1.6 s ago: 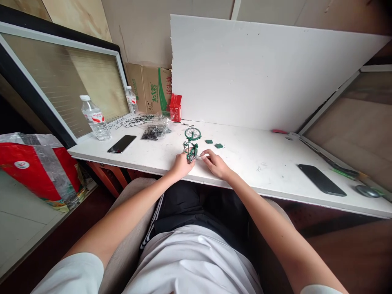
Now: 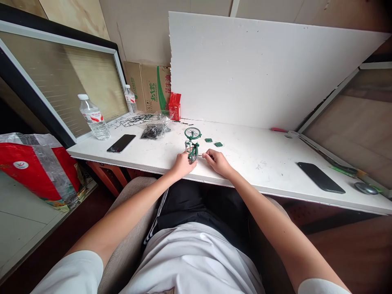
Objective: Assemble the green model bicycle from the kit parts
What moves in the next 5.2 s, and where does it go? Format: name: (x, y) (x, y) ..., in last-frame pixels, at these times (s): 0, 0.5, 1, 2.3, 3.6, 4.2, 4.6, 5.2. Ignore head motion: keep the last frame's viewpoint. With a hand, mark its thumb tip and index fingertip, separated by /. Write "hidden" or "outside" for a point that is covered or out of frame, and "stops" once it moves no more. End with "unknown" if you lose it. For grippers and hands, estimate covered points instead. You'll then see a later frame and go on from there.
small thin screwdriver: (202, 155) (202, 155) (203, 154) (202, 153) (203, 151) (203, 152) (203, 152) (207, 148)

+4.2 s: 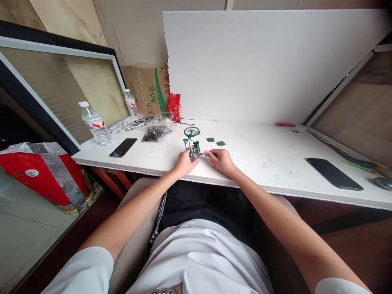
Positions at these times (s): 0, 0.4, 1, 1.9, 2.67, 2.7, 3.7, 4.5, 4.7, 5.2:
green model bicycle: (193, 144) (192, 143) (194, 143) (208, 144) (206, 144) (206, 144) (196, 152) (192, 159) (192, 161) (194, 162)
small thin screwdriver: (204, 153) (204, 152) (208, 148) (219, 142) (223, 143) (223, 143) hidden (205, 175) (206, 175) (204, 171)
left hand: (200, 161)/(198, 148) (199, 158)/(192, 146) (200, 159)/(194, 149) (204, 160)/(200, 153) (201, 154)/(199, 152) (201, 154)/(199, 152) (187, 140)/(195, 147) (187, 143)/(193, 151) (193, 149)/(195, 151) (197, 150)/(196, 147)
right hand: (205, 151)/(206, 159) (206, 148)/(207, 158) (203, 154)/(210, 153) (204, 154)/(215, 151) (207, 151)/(217, 150) (207, 151)/(218, 150) (206, 155)/(213, 159) (206, 161)/(205, 169) (206, 161)/(204, 168) (207, 158)/(203, 164)

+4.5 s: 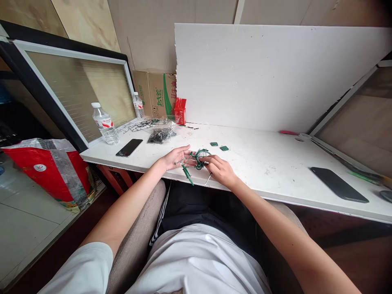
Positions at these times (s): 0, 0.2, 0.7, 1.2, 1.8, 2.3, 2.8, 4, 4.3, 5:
green model bicycle: (195, 162) (196, 164) (198, 165) (199, 161) (206, 140) (217, 141) (216, 150) (220, 152) (220, 152) (217, 155)
left hand: (191, 146)/(197, 155) (197, 153)/(199, 154) (201, 153)/(200, 150) (202, 149)/(199, 146) (207, 138)/(203, 132) (221, 139)/(219, 131) (221, 143)/(219, 134) (227, 152)/(225, 138) (224, 152)/(225, 135) (222, 144)/(221, 136)
right hand: (210, 165)/(208, 172) (210, 165)/(207, 171) (211, 162)/(206, 168) (210, 166)/(212, 168) (228, 139)/(217, 144) (223, 138)/(224, 139) (223, 145)/(223, 144) (226, 148)/(227, 148) (226, 149)/(227, 149) (223, 148)/(224, 147)

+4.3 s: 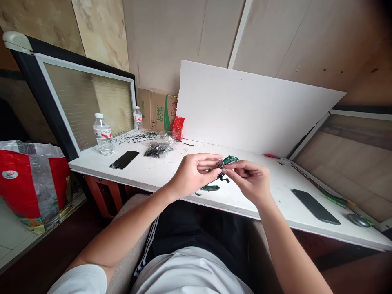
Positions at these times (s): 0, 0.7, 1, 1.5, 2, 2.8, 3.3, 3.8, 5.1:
green model bicycle: (219, 172) (216, 175) (206, 175) (203, 179) (206, 173) (208, 172) (209, 171) (212, 166) (211, 166)
left hand: (224, 173)/(224, 157) (222, 165)/(220, 157) (212, 159)/(212, 155) (214, 165)/(215, 161) (212, 164)/(214, 158) (211, 164)/(213, 158) (211, 164)/(213, 160) (212, 167)/(216, 163) (212, 164)/(216, 163)
right hand: (224, 169)/(225, 170) (221, 169)/(222, 168) (230, 159)/(227, 156) (217, 166)/(220, 175) (212, 176)/(220, 176) (213, 174)/(220, 174) (211, 176)/(218, 172) (214, 173)/(217, 167) (211, 173)/(215, 167)

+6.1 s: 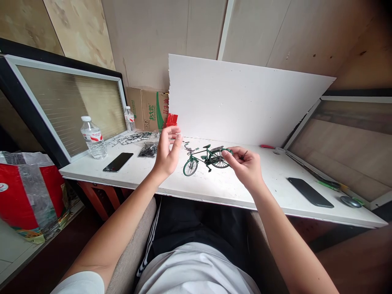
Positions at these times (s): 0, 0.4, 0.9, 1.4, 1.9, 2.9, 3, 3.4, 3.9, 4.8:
green model bicycle: (205, 158) (211, 151) (211, 152) (209, 154) (204, 153) (202, 154) (202, 154) (199, 155) (202, 153) (208, 153)
small thin screwdriver: (244, 154) (255, 152) (255, 152) (253, 152) (243, 153) (233, 152) (233, 152) hidden hidden hidden
left hand: (181, 135)/(180, 129) (200, 150)/(198, 147) (200, 152)/(198, 146) (203, 155)/(202, 150) (201, 150)/(198, 150) (201, 151)/(198, 151) (201, 151)/(198, 151) (197, 152)/(196, 152) (199, 150)/(197, 149) (202, 155)/(203, 150)
right hand: (223, 151)/(225, 157) (234, 145)/(235, 151) (234, 145)/(235, 151) (231, 147)/(231, 151) (224, 150)/(224, 155) (220, 151)/(219, 154) (220, 151)/(219, 153) (221, 151)/(220, 159) (225, 151)/(221, 151) (226, 152)/(224, 152)

